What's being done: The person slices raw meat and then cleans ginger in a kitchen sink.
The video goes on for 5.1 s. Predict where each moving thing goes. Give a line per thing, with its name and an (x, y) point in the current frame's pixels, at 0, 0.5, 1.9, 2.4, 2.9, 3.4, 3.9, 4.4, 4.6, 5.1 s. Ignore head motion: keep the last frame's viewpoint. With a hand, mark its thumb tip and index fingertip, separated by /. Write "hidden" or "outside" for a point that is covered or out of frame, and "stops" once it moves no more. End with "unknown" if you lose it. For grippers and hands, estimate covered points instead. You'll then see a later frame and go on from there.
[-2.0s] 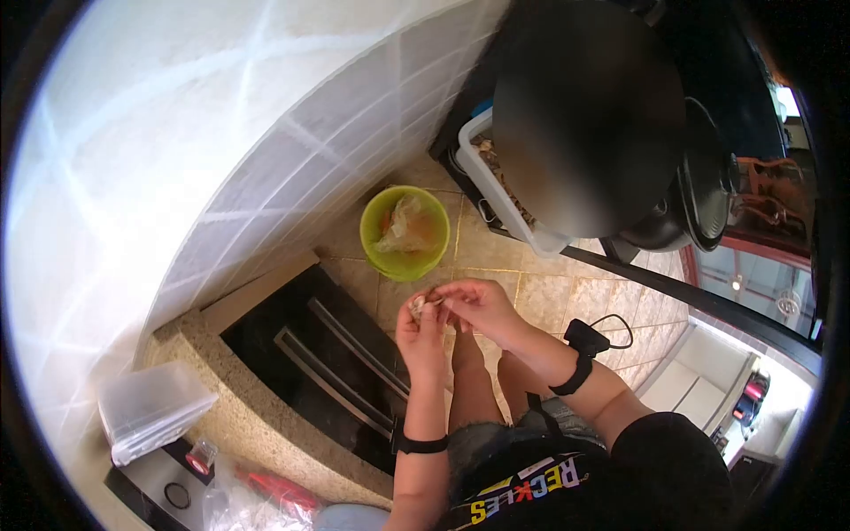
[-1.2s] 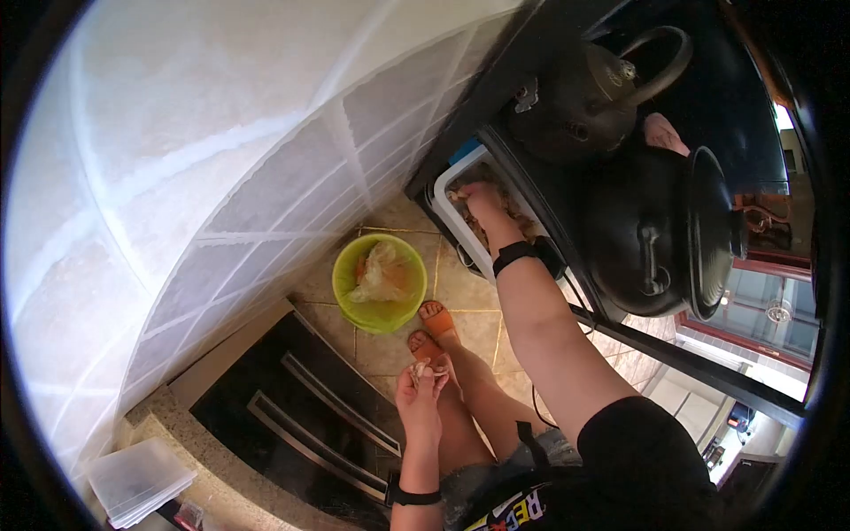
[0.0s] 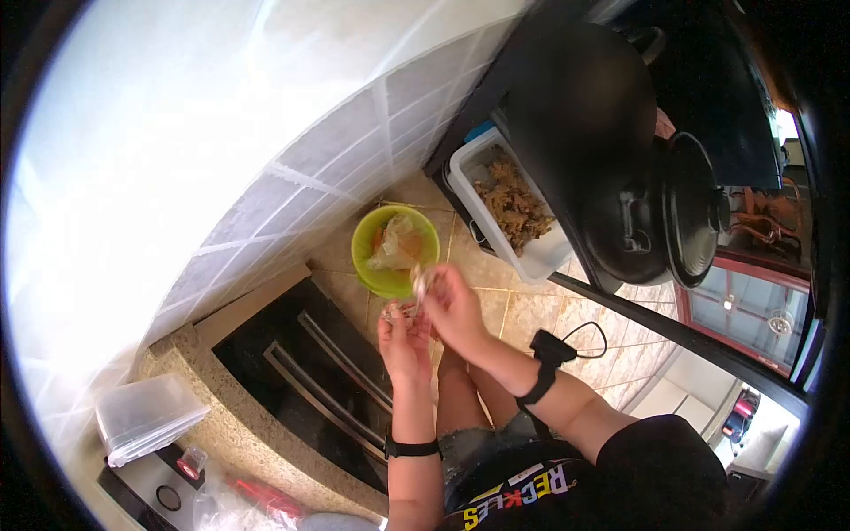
bunch of garlic cloves: (404, 313) (444, 337) (452, 347) (454, 353) (461, 388) outside outside outside outside outside
knobby ginger root with a sprout: hidden hidden hidden (525, 208) (499, 230) (449, 488) outside outside outside outside
left hand: (397, 308)/(402, 299) (432, 308)/(432, 309) (445, 326)/(445, 323) (447, 333)/(448, 328) (448, 361)/(448, 354) outside/(423, 530) outside outside outside outside
right hand: (427, 289)/(434, 267) (491, 261)/(499, 232) (520, 214)/(533, 200) (531, 210)/(546, 202) (514, 251)/(519, 248) (497, 530)/(491, 510) outside outside outside outside

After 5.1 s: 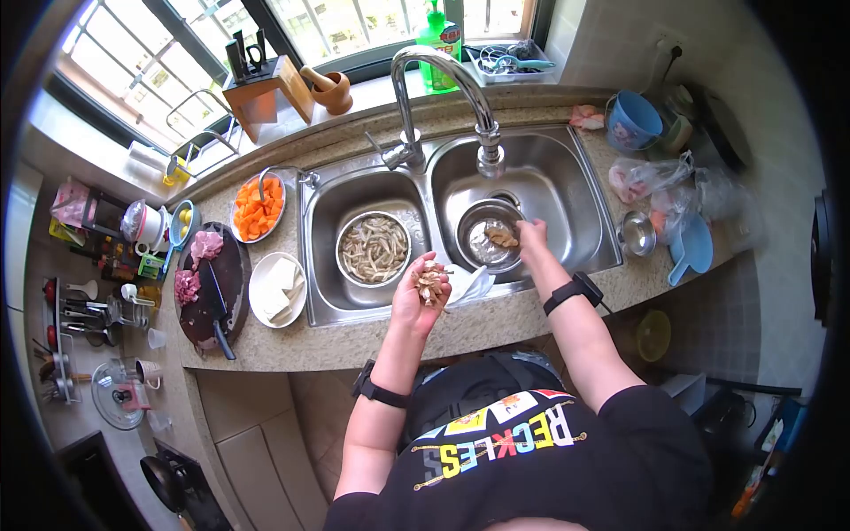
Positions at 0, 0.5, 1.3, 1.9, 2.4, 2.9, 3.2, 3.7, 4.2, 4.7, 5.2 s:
bunch of garlic cloves: (429, 283) (451, 283) (401, 285) (417, 238) (497, 218) (510, 219) (497, 221) (498, 223) (494, 231) (491, 225) (497, 231)
left hand: (420, 258)/(431, 251) (440, 257)/(450, 254) (392, 261)/(404, 259) (410, 211)/(431, 206) (498, 187)/(507, 188) (511, 204)/(509, 203) (494, 201)/(499, 205) (495, 198)/(500, 203) (490, 206)/(494, 210) (487, 201)/(496, 206) (495, 207)/(503, 212)
right hand: (514, 220)/(530, 215) (419, 206)/(427, 174) (352, 179)/(380, 143) (469, 177)/(460, 179) (503, 193)/(502, 191) (514, 200)/(511, 201) (513, 197)/(509, 198) (536, 206)/(539, 200) (498, 201)/(500, 203) (509, 189)/(506, 198) (501, 204)/(504, 214)

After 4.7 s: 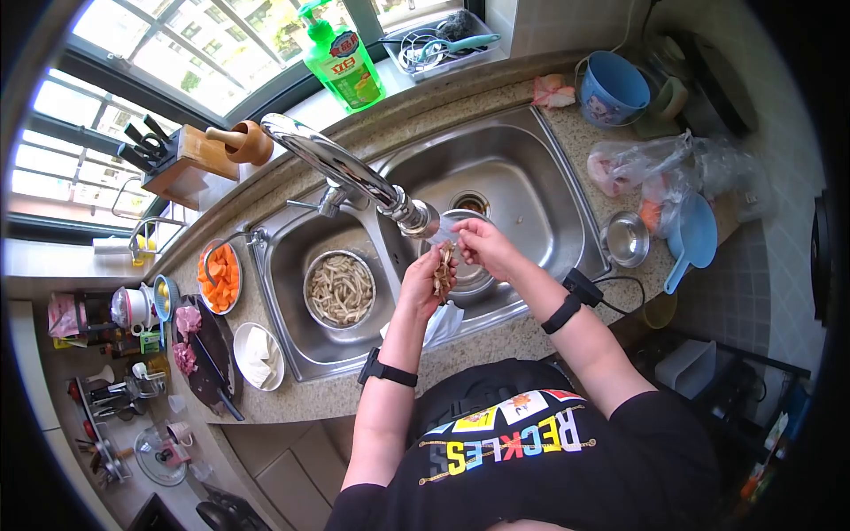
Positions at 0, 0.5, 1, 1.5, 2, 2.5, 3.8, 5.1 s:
bunch of garlic cloves: (444, 271) (452, 276) (457, 270) (460, 260) (438, 275) (443, 267) stops
left hand: (434, 244)/(446, 245) (445, 248)/(456, 251) (452, 247)/(460, 241) (458, 242)/(458, 234) (448, 247)/(453, 246) (447, 243)/(451, 247) (440, 237)/(451, 233) (443, 236)/(445, 234)
right hand: (458, 225)/(456, 236) (451, 244)/(458, 252) (458, 233)/(461, 245) (462, 225)/(459, 242) (457, 247)/(456, 240) (451, 242)/(456, 240) (461, 235)/(460, 233) (445, 232)/(450, 242)

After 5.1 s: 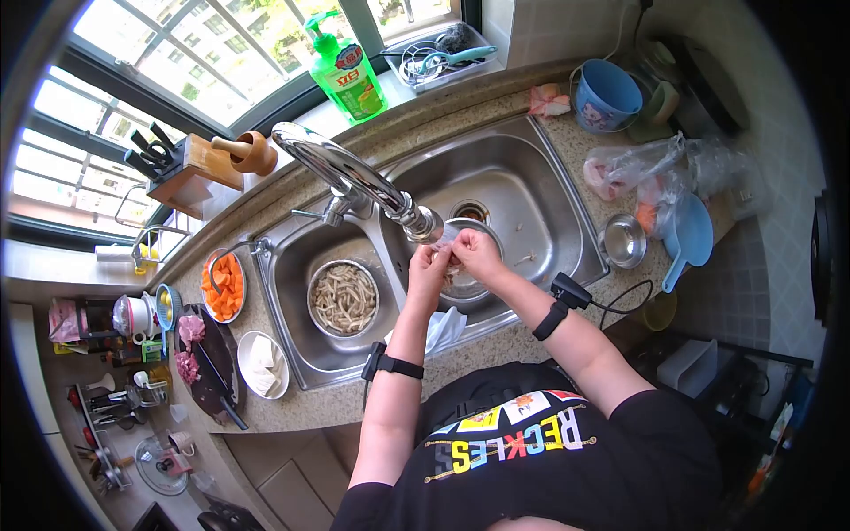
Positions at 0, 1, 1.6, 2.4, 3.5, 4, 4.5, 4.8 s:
left hand: (446, 242)/(447, 240) (437, 238)/(443, 231) (435, 239)/(444, 237) (438, 251)/(446, 246) (443, 236)/(455, 229) (440, 242)/(451, 242) (437, 244)/(443, 244) (425, 247)/(433, 243)
right hand: (447, 239)/(453, 248) (437, 245)/(440, 244) (450, 235)/(446, 242) (456, 224)/(456, 236) (494, 246)/(496, 236) (450, 256)/(453, 248) (452, 243)/(453, 241) (456, 223)/(451, 235)

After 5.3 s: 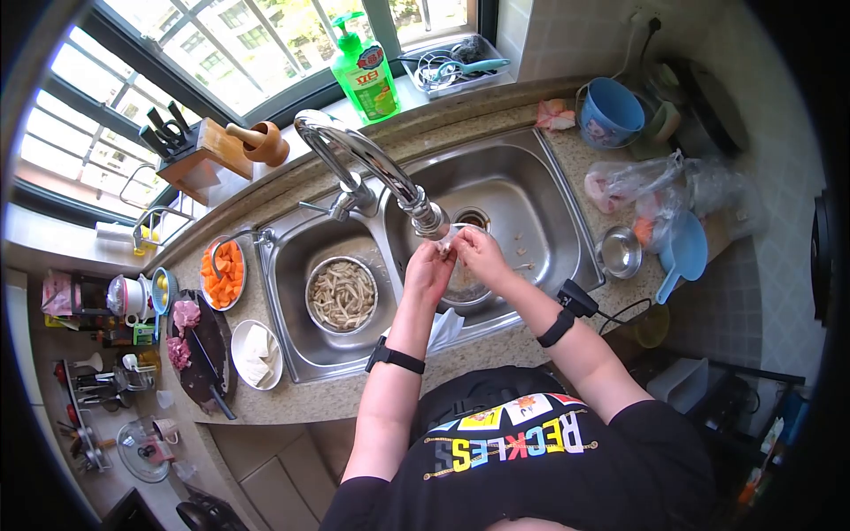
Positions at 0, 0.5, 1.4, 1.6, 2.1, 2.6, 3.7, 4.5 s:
bunch of garlic cloves: (444, 250) (449, 261) (455, 260) (445, 256) (439, 258) (434, 252) (412, 281) (415, 277)
left hand: (430, 234)/(438, 232) (445, 244)/(449, 242) (449, 241)/(454, 242) (441, 242)/(445, 242) (437, 242)/(446, 240) (429, 236)/(434, 236) (403, 271)/(410, 269) (407, 268)/(414, 266)
right hand: (452, 236)/(455, 244) (456, 244)/(462, 241) (453, 226)/(456, 236) (463, 214)/(466, 231) (449, 252)/(446, 246) (471, 223)/(469, 226) (438, 271)/(442, 270) (439, 257)/(438, 256)

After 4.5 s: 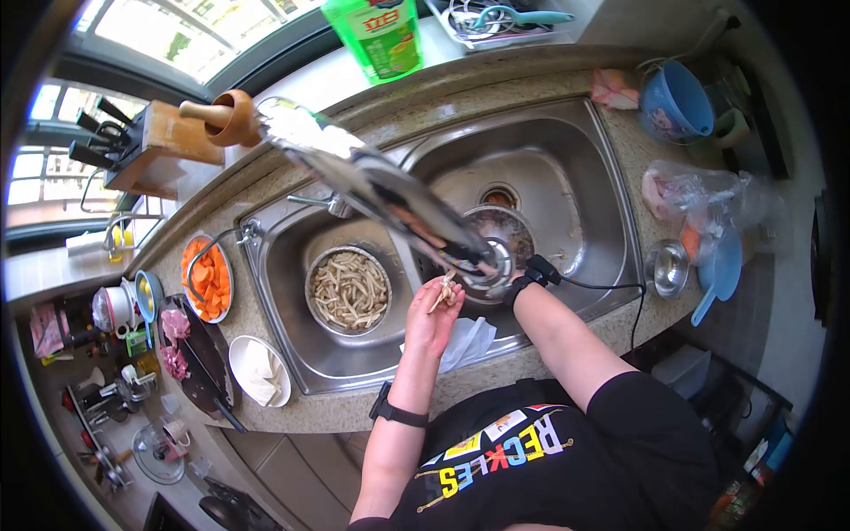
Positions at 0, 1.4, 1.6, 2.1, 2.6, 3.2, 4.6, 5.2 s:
bunch of garlic cloves: (445, 292) (451, 305) (460, 297) (478, 288) (456, 280) (477, 290) (494, 299) (487, 287)
left hand: (435, 280)/(442, 276) (447, 285)/(453, 282) (455, 279)/(460, 274) (469, 272)/(474, 261) (445, 267)/(450, 258) (470, 266)/(474, 260) (483, 280)/(492, 273) (477, 268)/(485, 265)
right hand: (464, 249)/(462, 244) (466, 216)/(466, 217) (483, 218)/(482, 220) (529, 242)/(523, 274) (487, 223)/(475, 238) (501, 292)/(501, 286) (518, 303)/(518, 295) (518, 265)/(518, 278)

